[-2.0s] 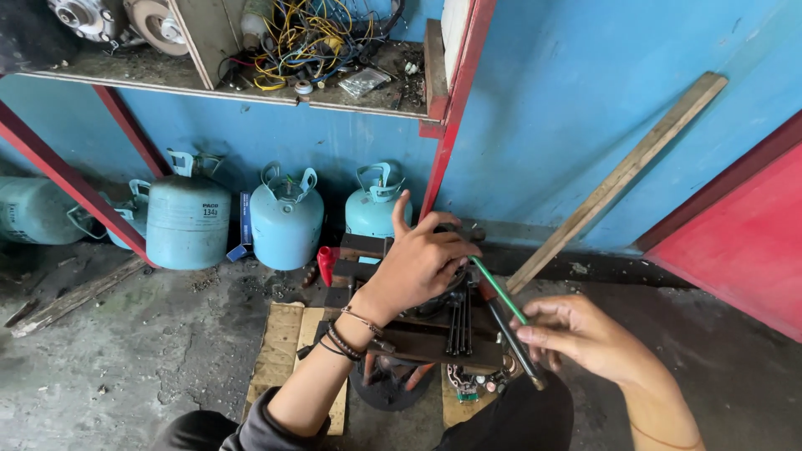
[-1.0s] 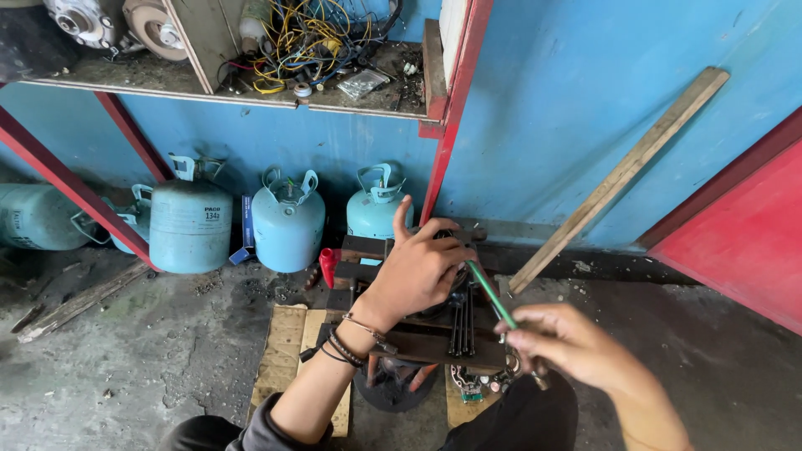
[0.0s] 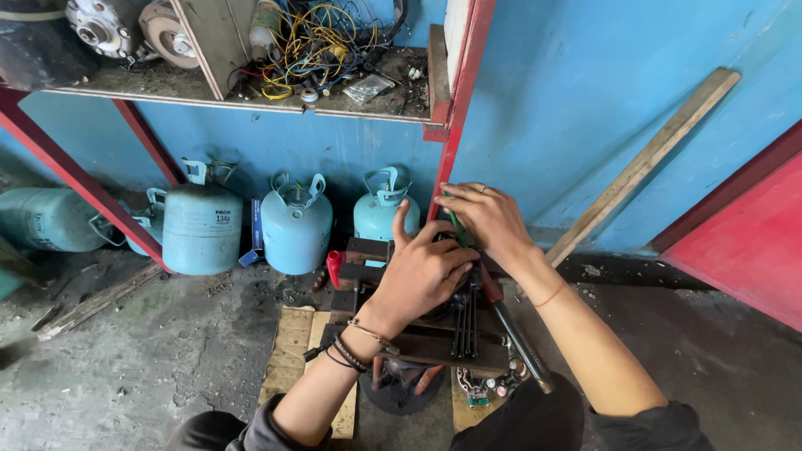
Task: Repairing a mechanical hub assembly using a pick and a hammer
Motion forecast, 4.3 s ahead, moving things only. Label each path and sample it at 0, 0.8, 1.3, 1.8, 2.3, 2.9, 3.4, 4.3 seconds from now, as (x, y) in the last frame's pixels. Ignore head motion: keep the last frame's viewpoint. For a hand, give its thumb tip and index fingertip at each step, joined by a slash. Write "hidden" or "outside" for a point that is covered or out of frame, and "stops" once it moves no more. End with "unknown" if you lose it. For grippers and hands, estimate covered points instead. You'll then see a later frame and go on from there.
green L-shaped socket wrench: (456, 225) (501, 294) (483, 307) (502, 286) (481, 231) (450, 224) (505, 257) (487, 307)
right hand: (448, 206)/(440, 201) (521, 337)/(521, 340) (487, 354)/(484, 353) (529, 317)/(521, 317) (492, 218)/(481, 209) (444, 203)/(429, 196) (533, 269)/(533, 256) (493, 356)/(494, 352)

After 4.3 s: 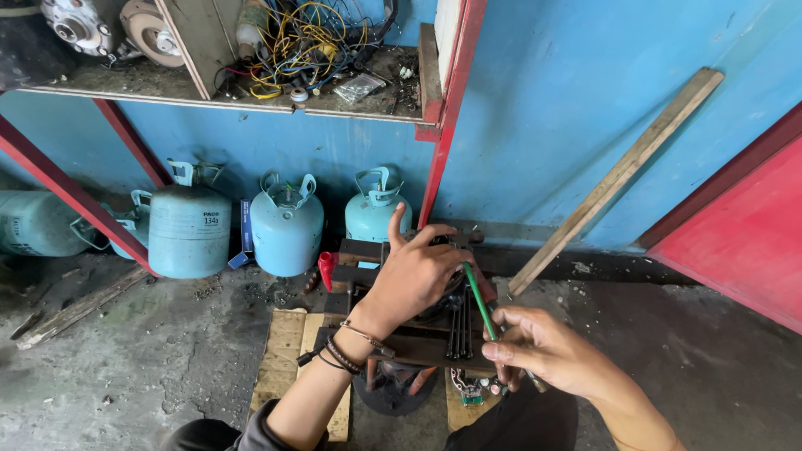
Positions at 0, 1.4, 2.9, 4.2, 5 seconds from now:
green L-shaped socket wrench: (481, 304) (479, 221) (453, 224) (490, 293) (499, 252)
left hand: (451, 269)/(464, 256) (461, 252)/(467, 243) (461, 257)/(465, 250) (454, 267)/(468, 256) (461, 262)/(466, 246)
right hand: (488, 353)/(489, 349) (494, 207)/(486, 197) (447, 211)/(440, 201) (507, 343)/(501, 336) (528, 258)/(521, 245)

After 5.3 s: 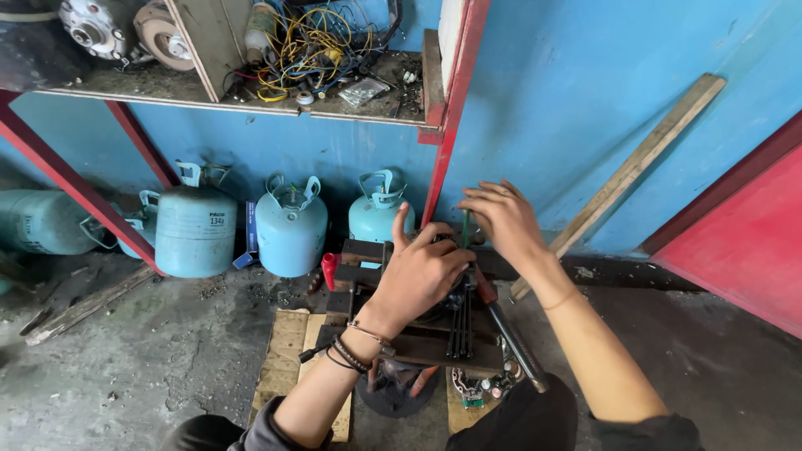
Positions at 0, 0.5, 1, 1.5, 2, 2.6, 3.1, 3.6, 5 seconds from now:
green L-shaped socket wrench: (465, 227) (460, 217) (493, 269) (409, 379) (365, 328) stops
single long bolt: hidden hidden hidden hidden hidden hidden hidden (459, 269) (478, 332)
left hand: (465, 260)/(467, 256) (469, 256)/(472, 246) (462, 269)/(477, 255) (399, 343)/(395, 342) (325, 304)/(322, 303) (329, 306)/(324, 308) (334, 304)/(332, 310) (336, 304)/(332, 310) (336, 305)/(329, 300)
right hand: (469, 213)/(458, 205) (454, 190)/(446, 184) (514, 284)/(508, 277) (427, 411)/(415, 415) (384, 341)/(386, 333) (389, 346)/(391, 334) (453, 277)/(451, 267) (459, 267)/(458, 258) (488, 352)/(498, 345)

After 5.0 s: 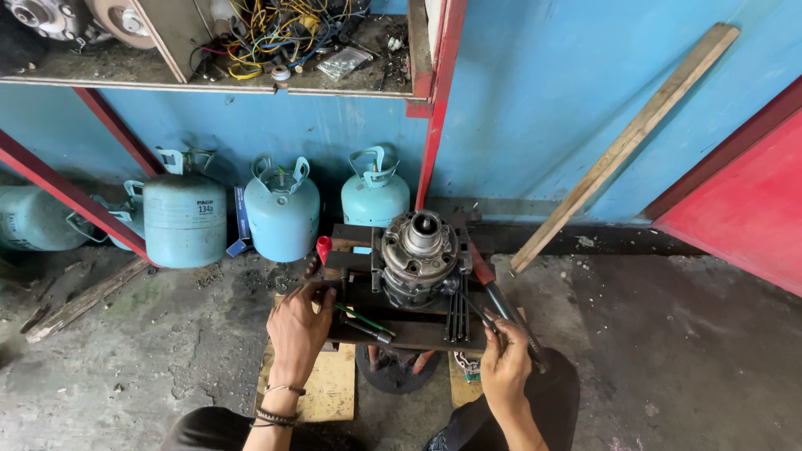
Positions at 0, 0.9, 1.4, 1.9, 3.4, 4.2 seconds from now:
single long bolt: (477, 312) (466, 316) (465, 310) (477, 314) (488, 297) (444, 332)
left hand: (329, 292)/(322, 287) (349, 309)/(334, 290) (440, 360)/(441, 344) (465, 359)/(466, 344) (479, 349)/(480, 361) (429, 379)/(440, 377)
right hand: (488, 331)/(498, 324) (461, 345)/(472, 350) (462, 350)/(468, 334) (494, 363)/(490, 350) (487, 359)/(485, 358) (487, 296)/(502, 296)

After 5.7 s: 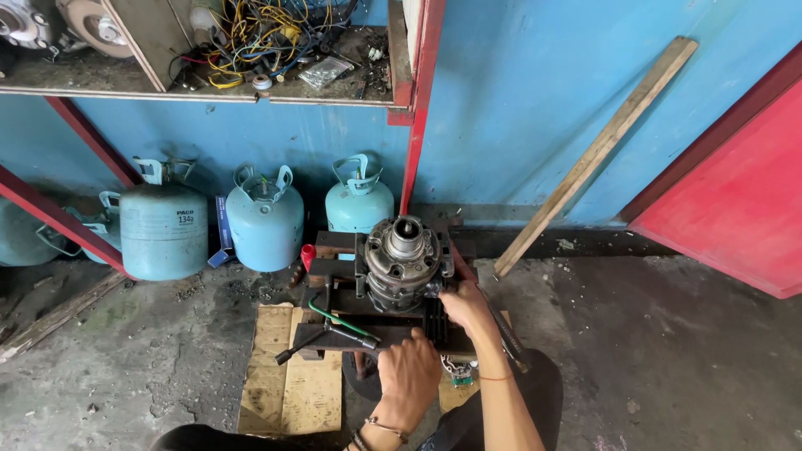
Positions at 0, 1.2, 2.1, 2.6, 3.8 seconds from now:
bunch of long black bolts: (435, 321) (435, 318) (448, 307) (463, 296) (419, 350)
left hand: (427, 343)/(408, 330) (432, 338)/(419, 312) (445, 343)/(434, 319) (452, 342)/(444, 329) (399, 395)/(410, 394)
right hand: (441, 292)/(446, 244) (443, 286)/(443, 289) (451, 289)/(448, 293) (465, 293)/(452, 298) (424, 336)/(410, 338)

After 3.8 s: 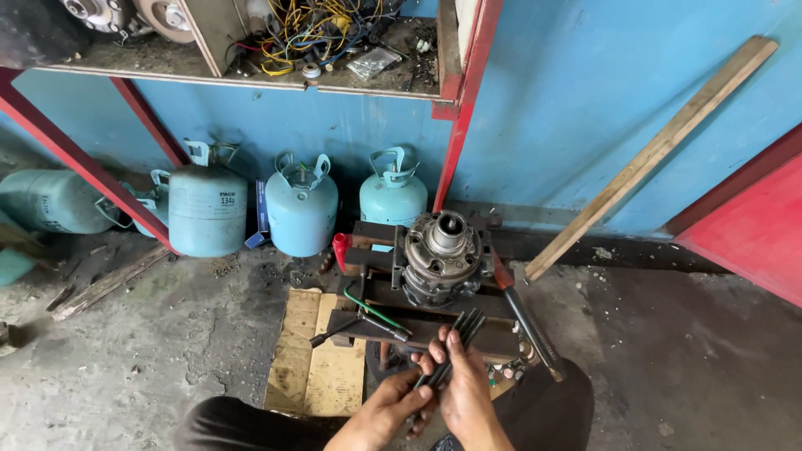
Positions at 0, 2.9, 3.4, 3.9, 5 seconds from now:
bunch of long black bolts: (451, 350) (328, 280) (320, 301) (320, 301) hidden
round metal hub assembly: (441, 256) (441, 256) (441, 256) (441, 256) (461, 264)
left hand: (428, 393)/(438, 393) (321, 305)/(316, 289) (302, 290)/(298, 300) (269, 253)/(269, 244) (477, 299)/(462, 226)

